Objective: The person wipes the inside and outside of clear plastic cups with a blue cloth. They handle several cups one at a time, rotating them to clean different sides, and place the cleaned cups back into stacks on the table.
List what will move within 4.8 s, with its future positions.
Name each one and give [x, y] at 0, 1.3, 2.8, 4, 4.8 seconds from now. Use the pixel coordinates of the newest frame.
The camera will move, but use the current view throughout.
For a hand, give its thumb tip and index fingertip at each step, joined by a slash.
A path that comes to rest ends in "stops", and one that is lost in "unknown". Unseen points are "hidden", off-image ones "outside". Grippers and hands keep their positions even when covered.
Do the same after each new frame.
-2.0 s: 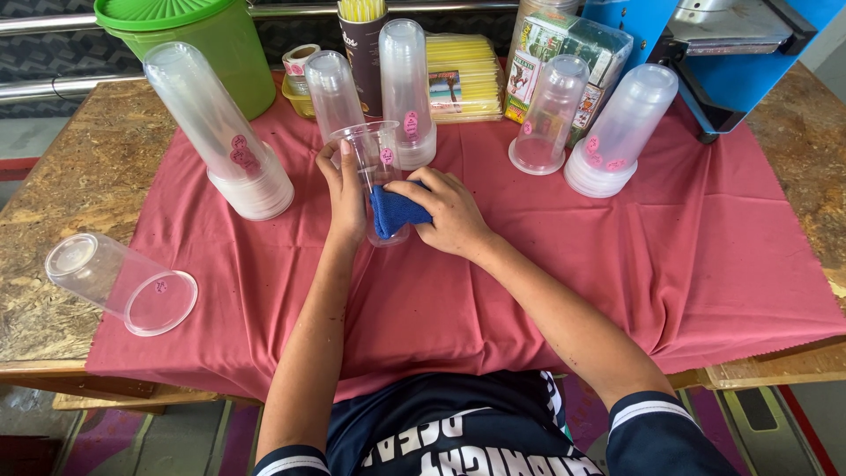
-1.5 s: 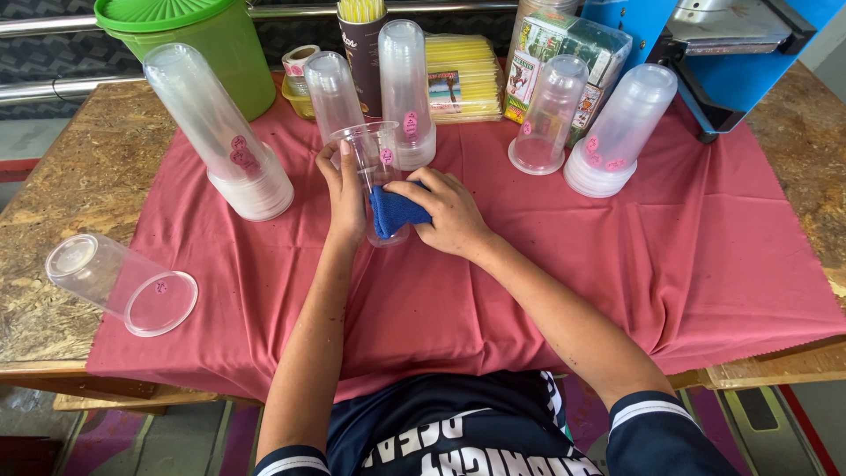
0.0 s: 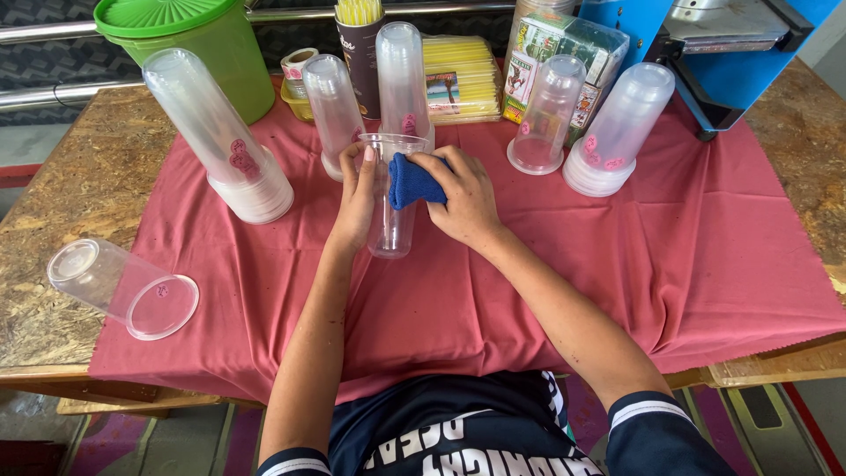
clear plastic cup with pink sticker: [393, 194] [392, 194] [395, 197] [388, 194] [376, 184]
blue cloth: [414, 182] [413, 182] [415, 180] [406, 191] [393, 213]
left hand: [370, 149]/[371, 142] [370, 150]/[371, 143] [373, 153]/[375, 149] [364, 151]/[363, 147] [343, 149]/[337, 140]
right hand: [432, 191]/[410, 157] [433, 193]/[410, 156] [433, 189]/[411, 155] [425, 203]/[400, 166] [415, 219]/[384, 190]

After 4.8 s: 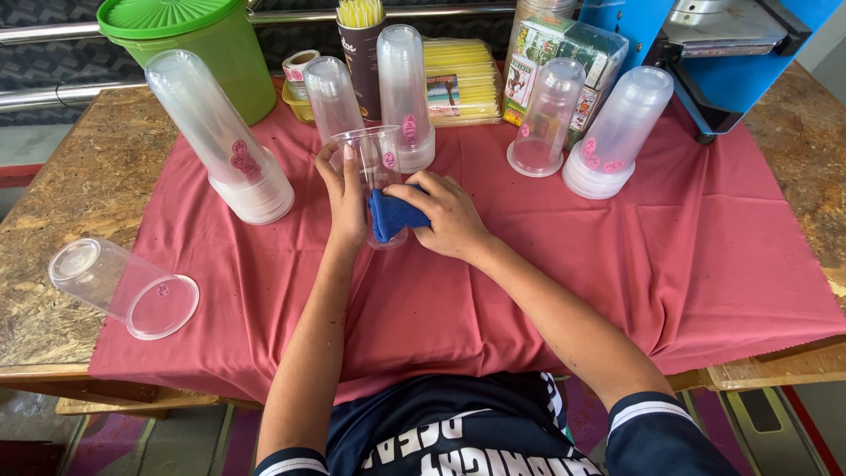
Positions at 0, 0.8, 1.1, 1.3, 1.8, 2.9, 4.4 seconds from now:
clear plastic cup with pink sticker: [377, 185] [393, 196] [394, 196] [393, 196] [394, 196] [393, 195] [370, 181]
blue cloth: [394, 214] [414, 183] [414, 182] [414, 182] [414, 182] [412, 184] [396, 231]
left hand: [344, 151]/[339, 142] [371, 151]/[370, 145] [370, 151]/[370, 143] [371, 151]/[370, 142] [370, 152]/[371, 145] [370, 153]/[372, 145] [340, 147]/[335, 144]
right hand: [416, 221]/[385, 191] [435, 193]/[411, 157] [434, 192]/[411, 156] [434, 191]/[412, 155] [435, 192]/[410, 156] [432, 195]/[409, 158] [420, 229]/[388, 216]

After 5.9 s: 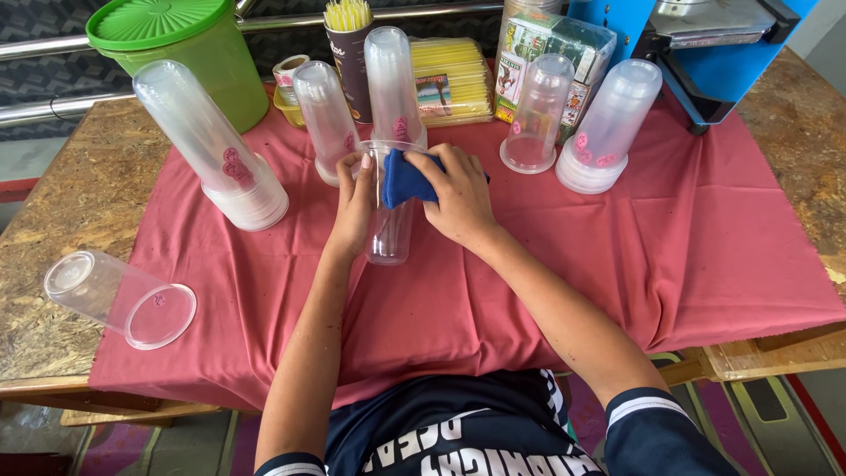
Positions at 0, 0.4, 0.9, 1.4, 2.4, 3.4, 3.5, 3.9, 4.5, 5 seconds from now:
clear plastic cup with pink sticker: [390, 201] [364, 186] [334, 174] [413, 177] [400, 167] [401, 141] [394, 139] [398, 135] [401, 151] [418, 161]
blue cloth: [408, 178] [392, 221] [402, 207] [442, 147] [443, 169] [455, 154] [443, 174] [440, 194] [442, 186] [455, 180]
left hand: [363, 160]/[364, 156] [336, 150]/[327, 144] [289, 159]/[277, 144] [433, 203]/[399, 142] [422, 202]/[381, 148] [408, 163]/[368, 116] [387, 151]/[365, 114] [383, 134]/[373, 111] [377, 148]/[366, 128] [383, 150]/[389, 121]
right hand: [431, 190]/[404, 154] [417, 221]/[385, 202] [430, 213]/[399, 189] [439, 163]/[443, 111] [440, 187]/[442, 152] [440, 166]/[453, 126] [430, 192]/[448, 151] [429, 204]/[435, 177] [429, 202]/[444, 164] [440, 193]/[457, 155]

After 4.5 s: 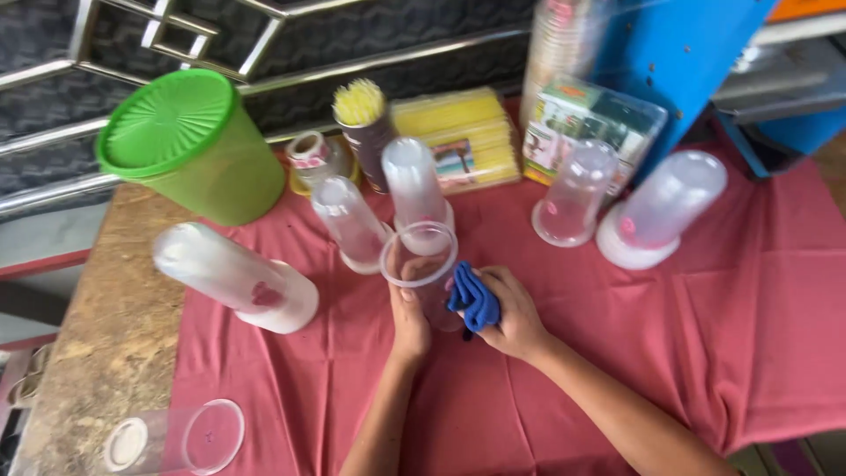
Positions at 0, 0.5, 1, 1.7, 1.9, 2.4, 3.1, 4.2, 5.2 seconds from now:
clear plastic cup with pink sticker: [428, 274] [448, 294] [445, 289] [448, 286] [448, 288] [448, 285] [446, 287] [365, 277] [377, 269]
blue cloth: [473, 299] [488, 301] [487, 293] [491, 287] [489, 288] [487, 290] [487, 292] [461, 311] [459, 319]
left hand: [405, 285]/[389, 243] [412, 295]/[413, 245] [430, 288]/[422, 248] [436, 283]/[427, 245] [434, 285]/[428, 247] [430, 280]/[434, 248] [434, 279]/[431, 243] [336, 298]/[352, 250] [342, 287]/[399, 251]
right hand: [462, 317]/[473, 273] [473, 315]/[488, 274] [473, 307]/[488, 267] [473, 300]/[492, 262] [473, 302]/[491, 264] [472, 303]/[490, 264] [471, 302]/[485, 265] [456, 328]/[455, 301] [457, 334]/[454, 308]

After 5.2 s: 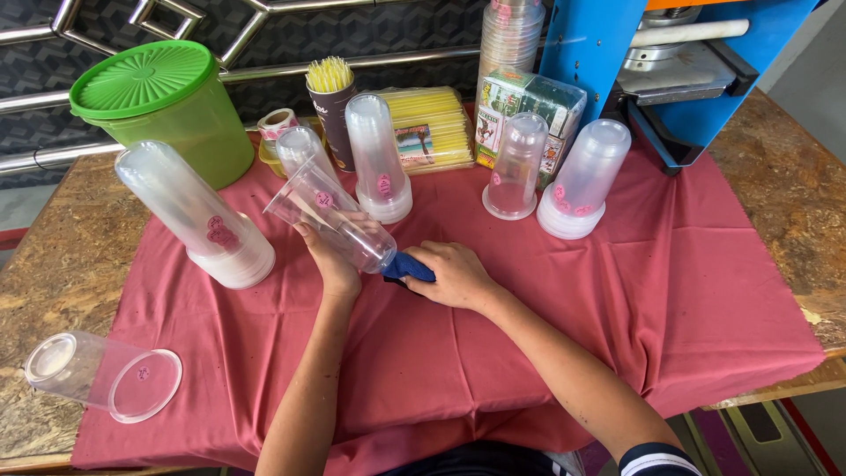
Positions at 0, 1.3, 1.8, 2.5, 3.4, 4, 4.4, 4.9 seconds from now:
left hand: [297, 228]/[356, 207] [301, 225]/[314, 202] stops
right hand: [405, 282]/[404, 259] [403, 274]/[406, 252] [404, 273]/[405, 251] [403, 272]/[405, 251] [406, 272]/[404, 250] [405, 274]/[406, 246] stops

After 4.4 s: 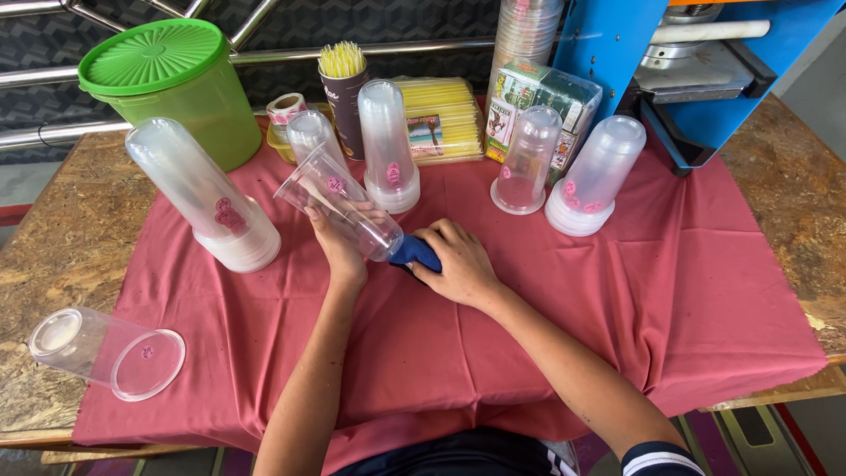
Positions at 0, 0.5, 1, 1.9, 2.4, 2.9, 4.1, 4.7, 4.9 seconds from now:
clear plastic cup with pink sticker: [341, 206] [341, 206] [348, 210] [353, 207] [389, 220] [389, 224] [395, 227] [392, 226] [376, 215]
blue cloth: [415, 253] [416, 254] [415, 262] [422, 242] [437, 235] [437, 237] [440, 235] [423, 250] [408, 280]
left hand: [313, 213]/[324, 195] [310, 211]/[320, 192] [319, 212]/[331, 194] [325, 201]/[344, 178] [368, 206]/[380, 184] [374, 210]/[391, 190] [367, 205]/[398, 198] [370, 206]/[389, 203] [348, 201]/[366, 188]
right hand: [414, 266]/[414, 237] [414, 268]/[413, 231] [404, 280]/[405, 222] [426, 249]/[421, 218] [436, 227]/[439, 206] [431, 232]/[439, 208] [433, 233]/[439, 206] [412, 262]/[413, 224] [396, 311]/[392, 254]

